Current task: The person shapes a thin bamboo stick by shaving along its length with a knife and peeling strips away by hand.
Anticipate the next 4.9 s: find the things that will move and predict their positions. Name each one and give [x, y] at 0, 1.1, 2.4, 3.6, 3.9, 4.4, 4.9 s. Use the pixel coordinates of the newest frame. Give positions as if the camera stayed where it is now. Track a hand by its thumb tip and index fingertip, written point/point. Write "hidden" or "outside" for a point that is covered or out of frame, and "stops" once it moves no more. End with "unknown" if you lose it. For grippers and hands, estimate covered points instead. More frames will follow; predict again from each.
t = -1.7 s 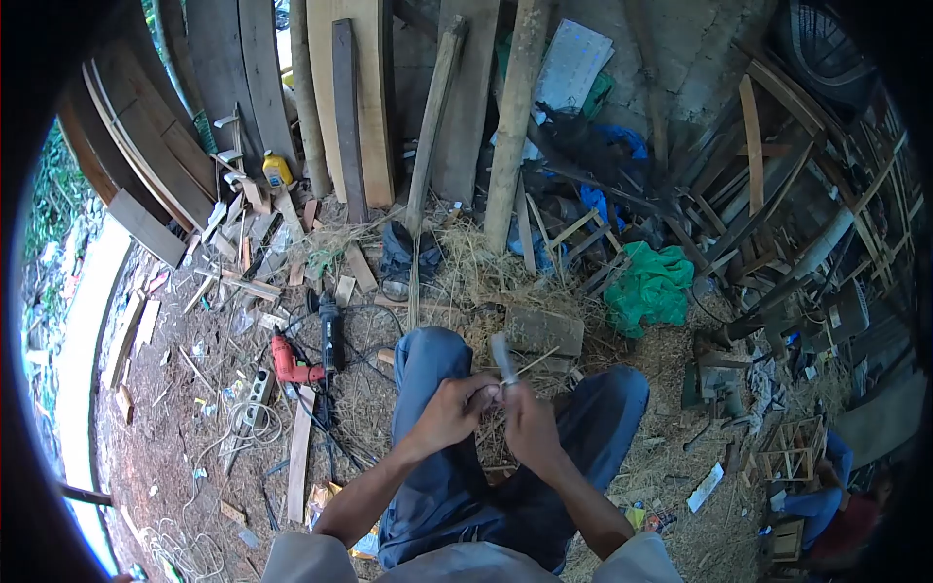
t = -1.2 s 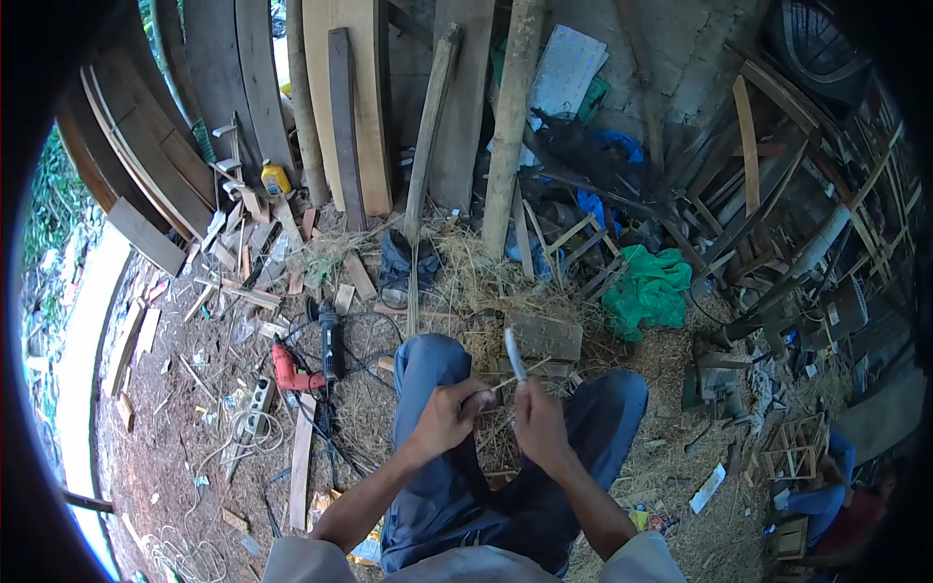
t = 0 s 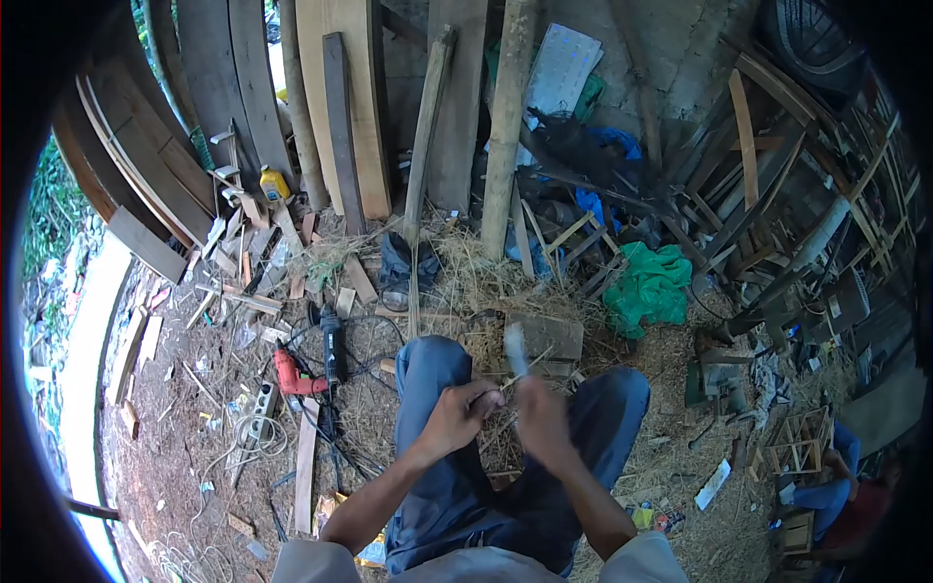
knife with black handle: [519, 361] [547, 354] [502, 370] [532, 362] [502, 377] [592, 355] [560, 377]
thin bamboo stick: [520, 373] [520, 375] [520, 369] [526, 372] [525, 374] [535, 366] [499, 328]
left hand: [493, 398]/[497, 402] [489, 393]/[495, 389] [491, 389]/[498, 394] [495, 394]/[498, 403] [500, 396]/[500, 403] [500, 364]/[506, 358] [516, 366]/[518, 359]
right hand: [512, 393]/[515, 396] [531, 383]/[532, 384] [513, 392]/[520, 397] [524, 389]/[527, 392] [507, 400]/[512, 404] [566, 370]/[566, 375] [530, 387]/[527, 393]

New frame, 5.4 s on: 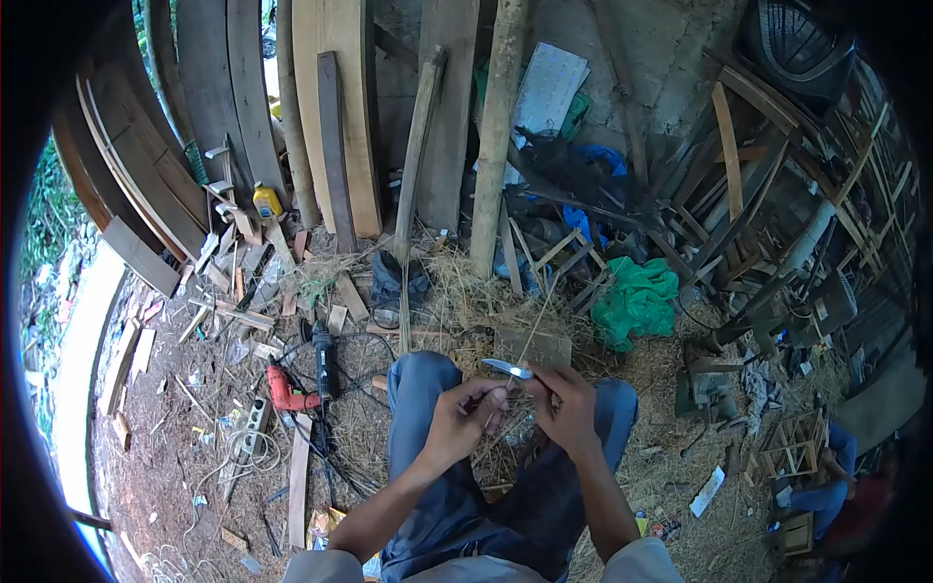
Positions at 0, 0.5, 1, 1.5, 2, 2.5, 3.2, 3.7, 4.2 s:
knife with black handle: [515, 370] [502, 373] [526, 359] [564, 320] [596, 319] [573, 339] [544, 339] [553, 346] [566, 338]
thin bamboo stick: [531, 338] [531, 334] [536, 352] [536, 357] [533, 360] [528, 349] [527, 365] [504, 317] [522, 289]
left hand: [504, 393]/[511, 393] [497, 385]/[502, 388] [505, 398]/[509, 400] [497, 403]/[501, 403] [495, 410]/[500, 406] [492, 398]/[498, 398] [504, 401]/[511, 406] [504, 341]/[504, 340] [519, 269]/[515, 264]
right hand: [530, 387]/[529, 371] [522, 385]/[522, 374] [544, 363]/[549, 361] [575, 330]/[578, 332] [558, 333]/[553, 329] [546, 348]/[545, 346] [558, 339]/[562, 345] [528, 351]/[524, 357] [544, 347]/[539, 348]

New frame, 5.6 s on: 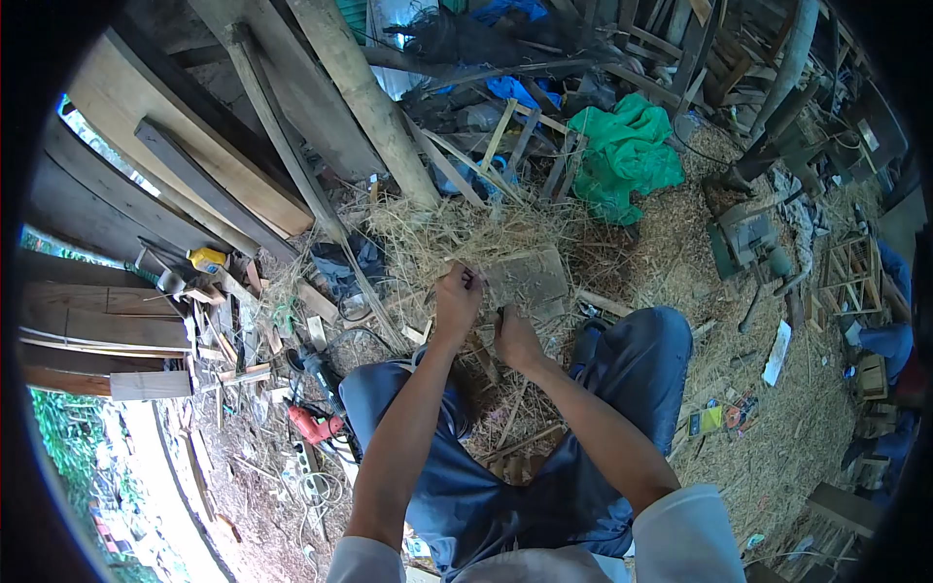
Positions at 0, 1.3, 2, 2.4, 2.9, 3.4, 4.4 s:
knife with black handle: [496, 305] [504, 312] [499, 311] [504, 311] [503, 310] [498, 307] [514, 241]
thin bamboo stick: [469, 277] [474, 281] [463, 284] [470, 283] [468, 286] [468, 283] [453, 252]
left hand: [475, 278]/[471, 273] [483, 284]/[478, 284] [469, 285]/[464, 285] [479, 286]/[473, 281] [479, 290]/[471, 285] [477, 287]/[472, 284] [455, 252]/[451, 248]
right hand: [498, 316]/[509, 318] [507, 334]/[516, 334] [502, 331]/[507, 330] [515, 354]/[519, 344] [505, 333]/[510, 332] [506, 338]/[511, 329] [513, 266]/[507, 280]

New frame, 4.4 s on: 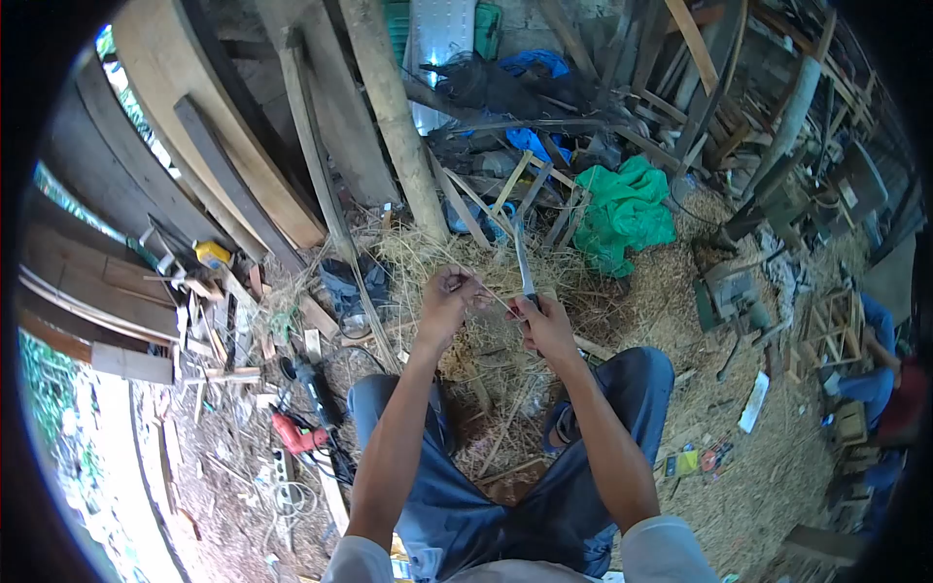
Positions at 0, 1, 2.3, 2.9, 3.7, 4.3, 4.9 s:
knife with black handle: [526, 277] [530, 279] [482, 331] [563, 274] [496, 330] [508, 327] [482, 340]
thin bamboo stick: [474, 280] [477, 259] [519, 306] [511, 322] [503, 303] [533, 315] [509, 321]
left hand: [476, 280]/[473, 277] [487, 286]/[484, 274] [477, 364]/[476, 352] [465, 363]/[464, 359] [475, 355]/[474, 345] [492, 360]/[491, 355] [474, 360]/[473, 354]
right hand: [524, 299]/[516, 311] [519, 313]/[520, 319] [499, 342]/[490, 342] [569, 291]/[556, 297] [507, 334]/[501, 323] [515, 330]/[516, 340] [492, 346]/[487, 345]

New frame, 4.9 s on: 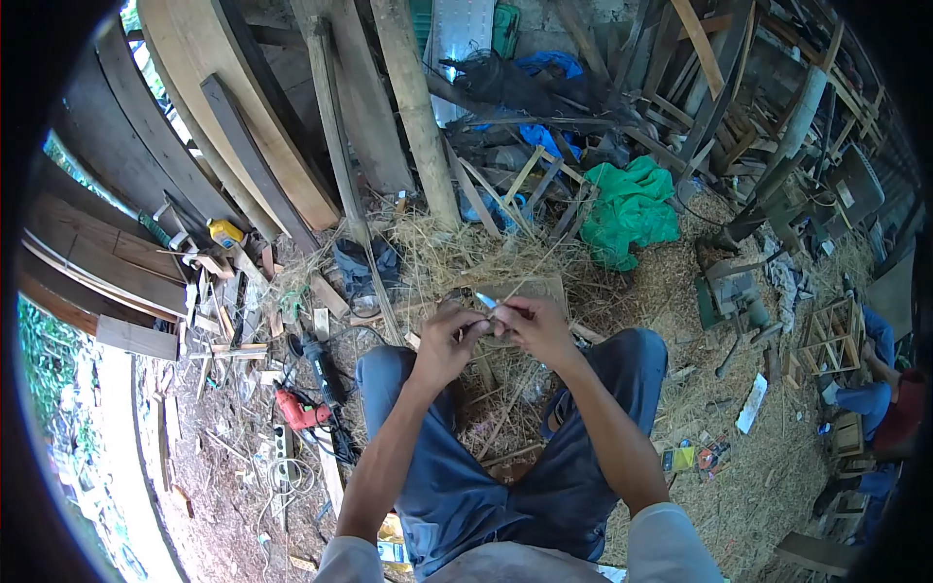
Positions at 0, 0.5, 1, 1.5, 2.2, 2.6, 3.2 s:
knife with black handle: [491, 305] [541, 274] [524, 278] [505, 296] [513, 285] [550, 285] [564, 350]
thin bamboo stick: [518, 289] [530, 294] [519, 290] [513, 275] [514, 297] [499, 284] [549, 356]
left hand: [483, 324]/[482, 318] [492, 330]/[493, 325] [483, 325]/[483, 320] [475, 316]/[472, 309] [483, 326]/[482, 319] [470, 323]/[467, 315] [540, 373]/[539, 380]
right hand: [501, 310]/[495, 311] [548, 276]/[543, 288] [536, 281]/[534, 295] [514, 304]/[508, 311] [521, 294]/[519, 301] [548, 279]/[541, 290] [553, 351]/[553, 358]

